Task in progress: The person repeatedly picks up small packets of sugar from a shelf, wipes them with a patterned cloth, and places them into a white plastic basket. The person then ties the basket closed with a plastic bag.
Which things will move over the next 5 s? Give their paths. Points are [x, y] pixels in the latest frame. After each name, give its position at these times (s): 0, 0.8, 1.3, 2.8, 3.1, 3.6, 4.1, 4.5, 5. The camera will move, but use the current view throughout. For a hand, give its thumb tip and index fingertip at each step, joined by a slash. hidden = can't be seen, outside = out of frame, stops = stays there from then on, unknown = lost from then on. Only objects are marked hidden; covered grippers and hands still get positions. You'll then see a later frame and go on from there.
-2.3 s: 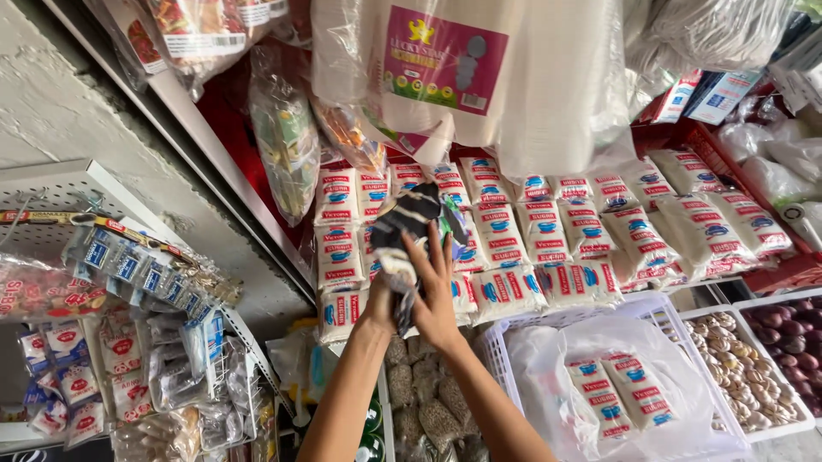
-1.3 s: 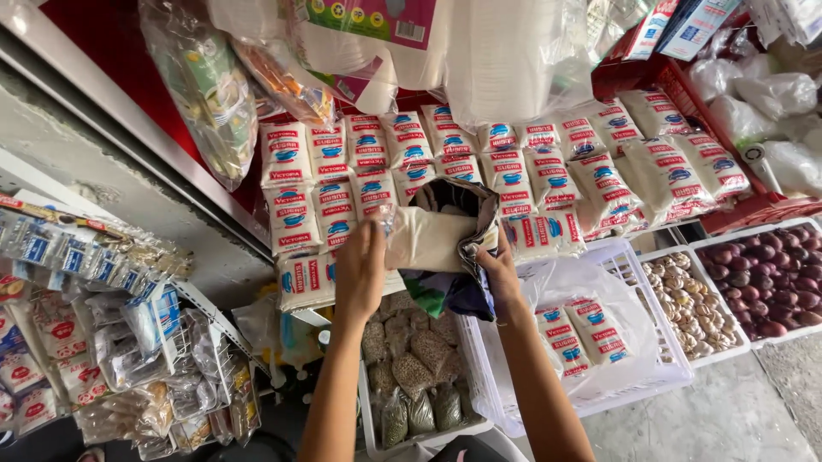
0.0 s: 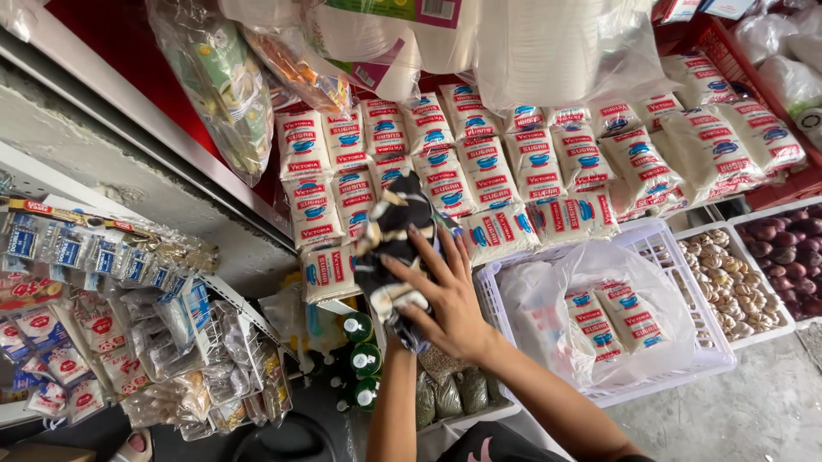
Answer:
patterned black, blue and green cloth: [396, 254] [447, 266] [466, 209] [443, 176] stops
Victoria sugar packet: hidden [406, 245] [408, 246] [617, 288] [637, 285] [594, 298] [577, 303] [573, 302] [569, 302]
left hand: [418, 273]/[432, 248] [382, 285]/[386, 247] [434, 272]/[411, 248] [622, 300]/[629, 276] [625, 298]/[625, 277] [583, 305]/[566, 286] [563, 298]/[546, 289] [556, 318]/[529, 298] [549, 305]/[522, 287]
right hand: [400, 304]/[389, 261] [452, 257]/[447, 244] [477, 206]/[482, 192] [619, 315]/[635, 297] [634, 317]/[645, 303] [601, 327]/[609, 312] [582, 325]/[586, 314] [580, 328]/[583, 309] [580, 326]/[591, 298]

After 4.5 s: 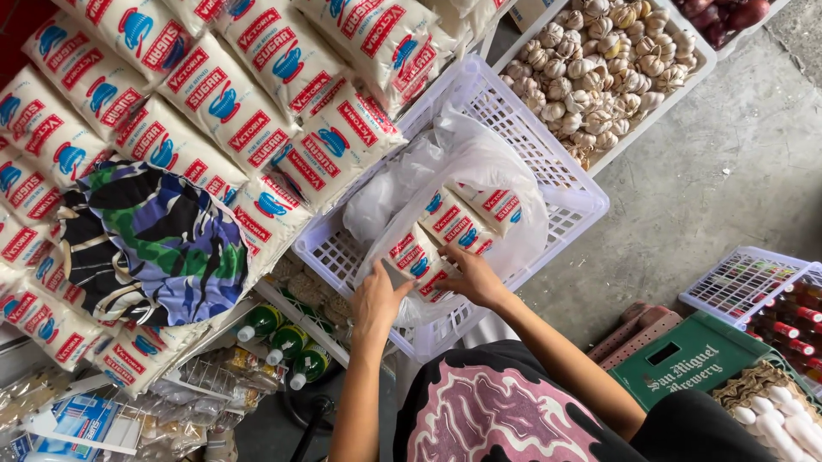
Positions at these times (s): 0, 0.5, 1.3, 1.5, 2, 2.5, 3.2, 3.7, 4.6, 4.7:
patterned black, blue and green cloth: [152, 244] [152, 244] [152, 244] [152, 244] [152, 244] [152, 244] [152, 244] [176, 252] [233, 253] [229, 282]
Victoria sugar packet: [419, 261] [417, 259] [414, 264] [411, 261] [405, 259] [410, 256] [423, 295] stops
left hand: [412, 282]/[380, 270] [409, 260]/[379, 248] [417, 272]/[405, 244] [429, 286]/[401, 245] [426, 268]/[399, 240] [430, 260]/[402, 231] [220, 345]/[218, 331] [144, 359]/[143, 347] [151, 347]/[171, 336] [162, 344]/[176, 328]
right hand: [437, 285]/[440, 254] [436, 284]/[440, 242] [434, 280]/[421, 253] [433, 285]/[425, 256] [439, 289]/[421, 261] [437, 298]/[433, 260] [268, 332]/[242, 311] [163, 314]/[115, 296] [218, 315]/[219, 284] [213, 342]/[211, 312]

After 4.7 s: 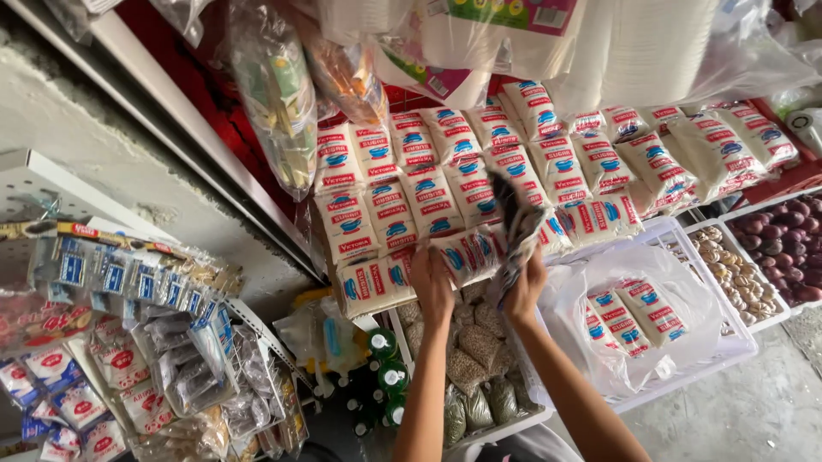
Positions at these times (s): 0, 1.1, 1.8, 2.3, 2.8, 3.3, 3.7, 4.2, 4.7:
patterned black, blue and green cloth: [515, 231] [519, 201] [519, 312] [490, 276] [465, 252] [491, 280] [526, 244] [523, 190] [501, 193]
Victoria sugar packet: [465, 254] [483, 259] [467, 282] [476, 281] [485, 280] [491, 277] [482, 271] [433, 297] [476, 280]
left hand: [434, 252]/[438, 250] [466, 310]/[457, 296] [429, 289]/[433, 235] [463, 287]/[465, 251] [543, 309]/[451, 250] [515, 302]/[445, 244] [508, 287]/[466, 260] [444, 308]/[412, 293] [487, 291]/[450, 270]
right hand: [521, 253]/[516, 237] [536, 216]/[535, 199] [550, 334]/[546, 318] [512, 322]/[493, 282] [497, 256]/[484, 232] [492, 290]/[493, 262] [546, 240]/[538, 229] [530, 179]/[549, 162] [512, 226]/[495, 209]

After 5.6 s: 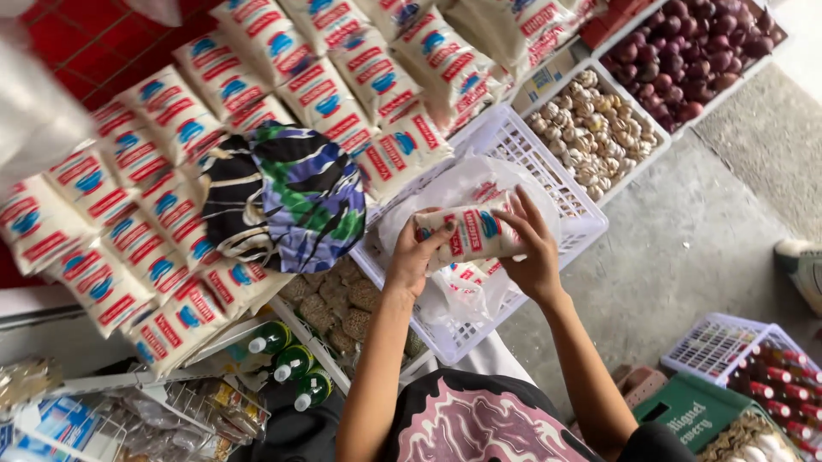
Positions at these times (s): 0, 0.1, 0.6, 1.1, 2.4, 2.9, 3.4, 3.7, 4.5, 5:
patterned black, blue and green cloth: [283, 198] [283, 198] [283, 198] [283, 198] [283, 198] [283, 198] [283, 198] [293, 202] [320, 209] [315, 211]
Victoria sugar packet: [470, 232] [476, 232] [481, 234] [478, 227] [481, 222] [488, 248] stops
Victoria sugar packet: [180, 221] [180, 221] [180, 221] [180, 221] [180, 221] [180, 221] [180, 221] [180, 221] [180, 221] [198, 233]
left hand: [448, 227]/[439, 211] [469, 224]/[458, 205] [462, 211]/[461, 209] [461, 196]/[459, 178] [489, 244]/[475, 227] [445, 256]/[441, 236] [276, 308]/[276, 298] [228, 338]/[227, 325] [234, 248]/[213, 201] [249, 247]/[210, 211]
right hand: [490, 250]/[495, 211] [489, 265]/[509, 205] [494, 243]/[516, 219] [494, 237]/[506, 230] [505, 244]/[507, 229] [469, 269]/[486, 230] [300, 261]/[269, 221] [292, 251]/[272, 204] [314, 215]/[316, 208] [309, 226]/[307, 211]

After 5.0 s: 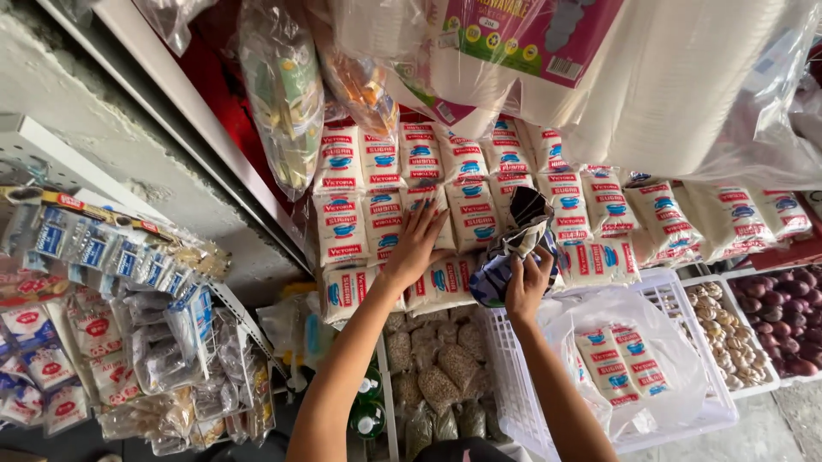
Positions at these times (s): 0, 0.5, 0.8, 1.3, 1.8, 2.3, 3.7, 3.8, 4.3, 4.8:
patterned black, blue and green cloth: [514, 250] [502, 236] [427, 265] [446, 275] [464, 247] [492, 249] [460, 372] [457, 363] [474, 309] [520, 316]
Victoria sugar packet: [428, 218] [407, 245] [396, 280] [429, 264] [485, 329] [487, 315] hidden hidden [504, 396] [528, 383]
left hand: [448, 248]/[447, 209] [352, 260]/[388, 237] [359, 278]/[410, 239] [436, 301]/[443, 275] [471, 331]/[471, 289] [455, 340]/[453, 329] [441, 371]/[462, 337] [440, 380]/[455, 349] [463, 421]/[471, 354] [537, 408]/[498, 347]
right hand: [516, 257]/[516, 247] [515, 249]/[509, 240] [430, 296]/[428, 269] [451, 286]/[451, 245] [494, 267]/[493, 249] [518, 265]/[519, 252] [487, 429]/[482, 375] [492, 415]/[488, 358] [508, 329]/[502, 296] [538, 319]/[532, 295]

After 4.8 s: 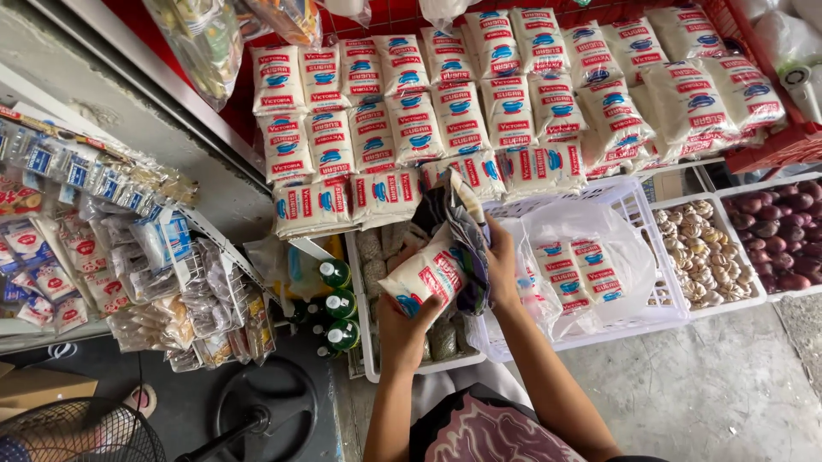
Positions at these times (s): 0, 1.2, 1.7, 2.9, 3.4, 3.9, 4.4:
patterned black, blue and green cloth: [462, 235] [418, 154] [420, 130] [424, 120] stops
Victoria sugar packet: [426, 276] [381, 271] [398, 252] [611, 235] [607, 260] [616, 264] [611, 258]
translucent white plastic bag: [578, 269] [578, 269] [578, 269] [578, 269] [578, 269] [584, 259] [596, 250]
left hand: [433, 297]/[414, 251] [390, 295]/[381, 281] [407, 286]/[390, 264] [599, 236]/[592, 229] [590, 248]/[579, 234] [614, 270]/[611, 241] [598, 269]/[596, 239]
right hand: [466, 231]/[466, 210] [415, 142]/[428, 138] [449, 190]/[428, 188] [609, 260]/[598, 254] [600, 272]/[615, 268] [621, 279]/[626, 270] [618, 276]/[622, 255]

